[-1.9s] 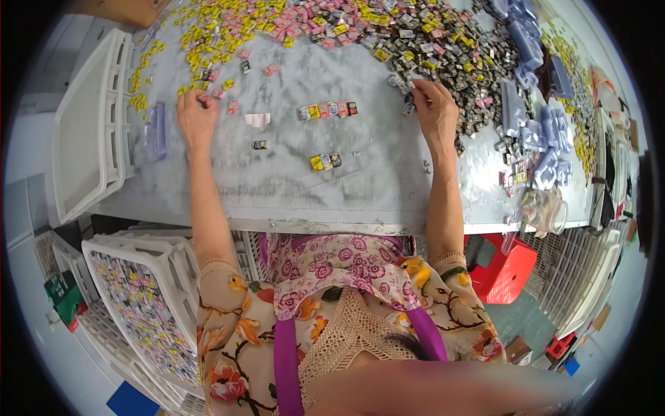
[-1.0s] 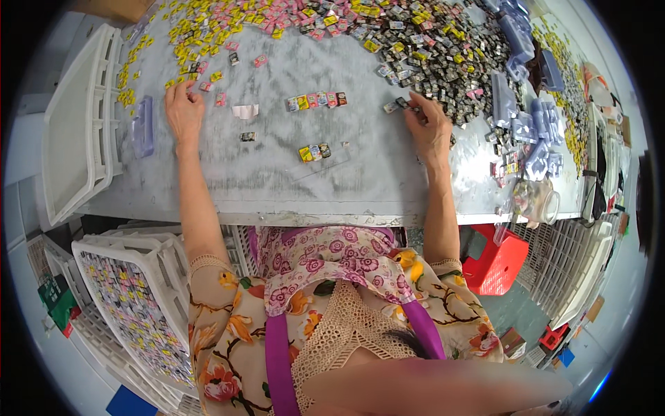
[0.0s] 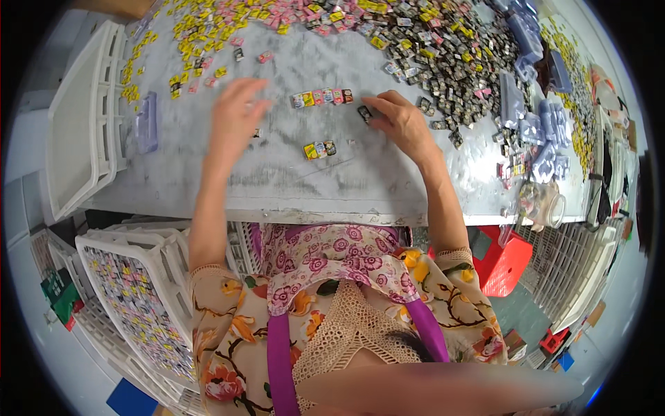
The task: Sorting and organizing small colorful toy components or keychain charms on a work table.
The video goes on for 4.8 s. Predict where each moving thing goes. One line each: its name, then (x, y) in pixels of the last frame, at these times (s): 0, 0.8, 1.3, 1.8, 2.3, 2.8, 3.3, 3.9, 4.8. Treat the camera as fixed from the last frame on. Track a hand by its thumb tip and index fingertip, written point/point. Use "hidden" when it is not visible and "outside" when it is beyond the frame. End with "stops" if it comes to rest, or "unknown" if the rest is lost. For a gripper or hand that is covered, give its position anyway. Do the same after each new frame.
row of colorful miniature packets: (322, 98) (320, 98) (319, 99) (319, 141) (320, 164) (319, 162) (324, 161) (321, 154) (327, 156)
black miniature packet: (366, 112) (356, 95) (350, 97) (353, 136) (349, 158) (350, 152) hidden hidden hidden
left hand: (261, 102)/(259, 81) (304, 113)/(302, 90) (309, 110)/(310, 90) (310, 151)/(310, 132) (309, 175)/(307, 159) (309, 176)/(305, 163) (319, 168)/(319, 159) (316, 165)/(320, 158) (329, 172)/(331, 147)
right hand: (374, 122)/(368, 100) (360, 104)/(356, 86) (343, 107)/(339, 88) (349, 148)/(343, 126) (347, 171)/(339, 151) (346, 166)/(340, 143) (338, 167)/(334, 154) (351, 161)/(342, 149) (354, 157)/(348, 146)

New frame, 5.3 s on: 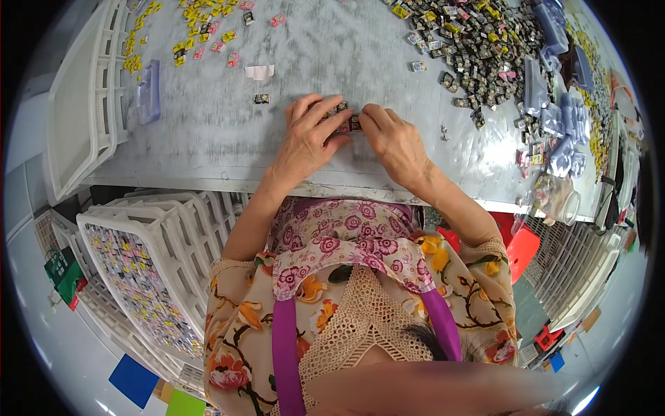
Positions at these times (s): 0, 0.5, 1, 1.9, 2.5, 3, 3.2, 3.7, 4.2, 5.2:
row of colorful miniature packets: (342, 126) (329, 127) (341, 140) (167, 328) (162, 330) hidden hidden hidden hidden hidden
clear blister tray with yellow, blue and black packets: (338, 110) (338, 110) (311, 147) (160, 347) (159, 336) hidden hidden hidden hidden hidden
black miniature packet: hidden (366, 124) (381, 129) hidden hidden hidden hidden hidden hidden hidden
left hand: (343, 141)/(348, 114) (322, 135)/(309, 101) (319, 139)/(318, 120) (172, 349)/(166, 337) (163, 346)/(161, 341) (170, 340)/(170, 341) (142, 342)/(141, 342) (149, 85)/(142, 87) (151, 94)/(151, 97) (228, 100)/(228, 95)
right hand: (376, 135)/(366, 122) (374, 142)/(367, 105) (375, 140)/(367, 107) (270, 176)/(229, 162) (327, 83)/(320, 71) (319, 103)/(312, 89) (313, 113)/(305, 101) (306, 128)/(298, 121) (407, 64)/(407, 45) (399, 15)/(396, 7)

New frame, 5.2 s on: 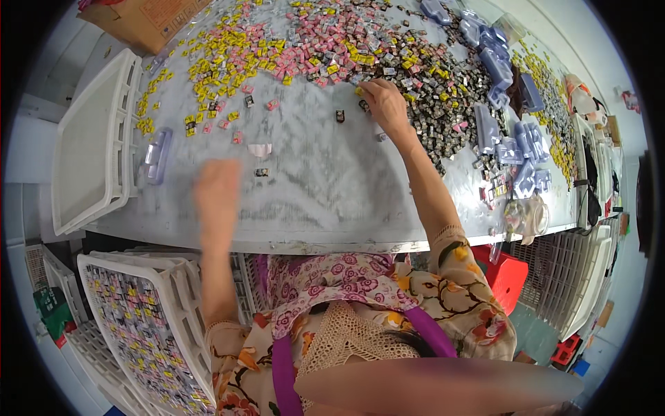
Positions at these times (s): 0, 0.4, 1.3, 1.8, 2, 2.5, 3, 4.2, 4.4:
black miniature packet: (340, 116) (340, 116) (340, 116) (340, 116) (336, 129) (335, 133) (336, 135) (342, 141) (343, 141)
yellow miniature packet: (359, 92) (353, 97) (338, 126) (334, 136) (334, 137) (334, 138) (334, 140) (333, 147) (334, 148)
pink miniature packet: hidden hidden (319, 112) (317, 125) (309, 129) (307, 135) (313, 143) stops
left hand: (232, 173)/(232, 168) (326, 201)/(325, 194) (316, 117)/(316, 107) (313, 131)/(318, 116) (311, 134)/(312, 122) (310, 142)/(308, 128) (318, 151)/(314, 133) (319, 153)/(319, 140) (319, 153)/(319, 140)
right hand: (364, 93)/(361, 86) (355, 101)/(353, 92) (340, 132)/(337, 119) (336, 143)/(334, 129) (329, 139)/(330, 126) (337, 147)/(335, 136) (340, 148)/(340, 131) (336, 156)/(335, 141) (334, 156)/(334, 141)

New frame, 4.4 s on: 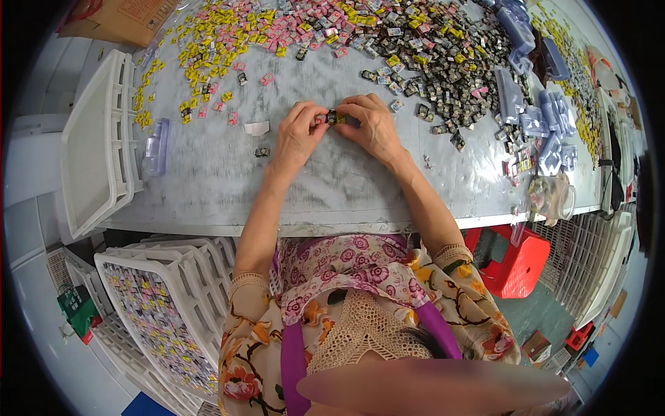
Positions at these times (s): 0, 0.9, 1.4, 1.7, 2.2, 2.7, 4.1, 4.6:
black miniature packet: (331, 118) (326, 126) (332, 125) (335, 124) (336, 125) (342, 157) (340, 161) (333, 148)
yellow miniature packet: (341, 119) (341, 119) (341, 120) (344, 123) (343, 125) (350, 157) hidden (341, 147)
pink miniature packet: (320, 120) (309, 126) (325, 130) (327, 129) (326, 128) hidden (330, 160) (324, 159)
left hand: (325, 124)/(324, 111) (318, 130)/(316, 114) (332, 135)/(326, 117) (333, 136)/(328, 119) (330, 135)/(331, 118) (334, 162)/(339, 147) (331, 166)/(330, 154) (328, 157)/(327, 138)
right hand: (342, 127)/(341, 111) (337, 133)/(331, 117) (353, 125)/(342, 108) (350, 129)/(342, 115) (346, 132)/(343, 119) (353, 167)/(351, 148) (347, 166)/(345, 150) (345, 153)/(342, 137)

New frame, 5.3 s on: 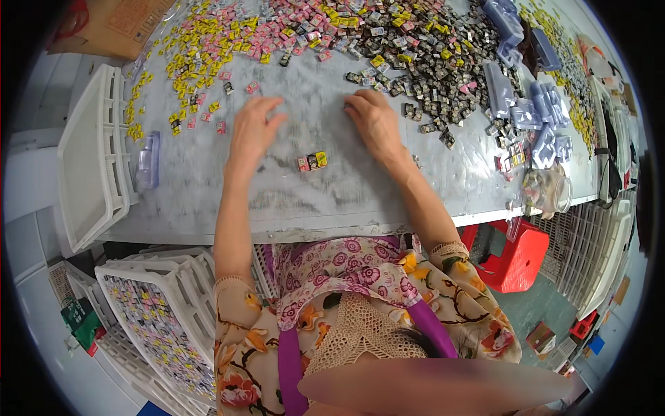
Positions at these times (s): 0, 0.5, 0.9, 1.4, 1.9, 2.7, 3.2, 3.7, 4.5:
gray-blue miniature packet: hidden (319, 109) (319, 109) (311, 121) (314, 117) (318, 112) (317, 116) stops
pink miniature packet: (251, 88) (264, 92) (284, 98) (295, 111) (301, 112) (309, 112) (307, 117) stops
black miniature packet: hidden (347, 82) (333, 106) (320, 112) (321, 111) (326, 109) stops
left hand: (283, 119)/(280, 100) (261, 99)/(258, 89) (284, 104)/(285, 91) (298, 118)/(296, 106) (303, 118)/(299, 105) (234, 121)/(230, 111) (301, 121)/(304, 104) (300, 121)/(302, 106) (211, 88)/(207, 74)
right hand: (350, 110)/(350, 99) (357, 87)/(349, 77) (340, 113)/(336, 101) (325, 122)/(318, 106) (317, 123)/(316, 104) (338, 115)/(335, 101) (329, 119)/(324, 102) stops

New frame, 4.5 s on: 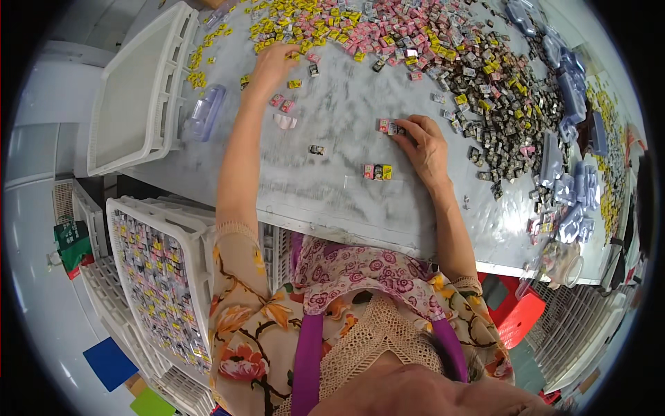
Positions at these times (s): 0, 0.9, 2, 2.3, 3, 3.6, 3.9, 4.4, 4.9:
black miniature packet: hidden hidden (248, 92) (248, 92) (248, 91) (248, 91) (266, 74) (359, 122) (364, 124)
left hand: (294, 63)/(294, 48) (286, 38)/(288, 31) (333, 113)/(337, 94) (360, 129)/(364, 114) (250, 83)/(243, 73) (245, 87)/(242, 75) (264, 79)/(264, 70) (347, 125)/(363, 111) (351, 130)/(367, 109)
right hand: (399, 136)/(401, 121) (398, 139)/(402, 123) (405, 131)/(405, 120) (403, 131)/(404, 120) (408, 130)/(406, 120) (410, 131)/(408, 122) (413, 127)/(412, 117) (415, 131)/(412, 118) (412, 138)/(410, 119)

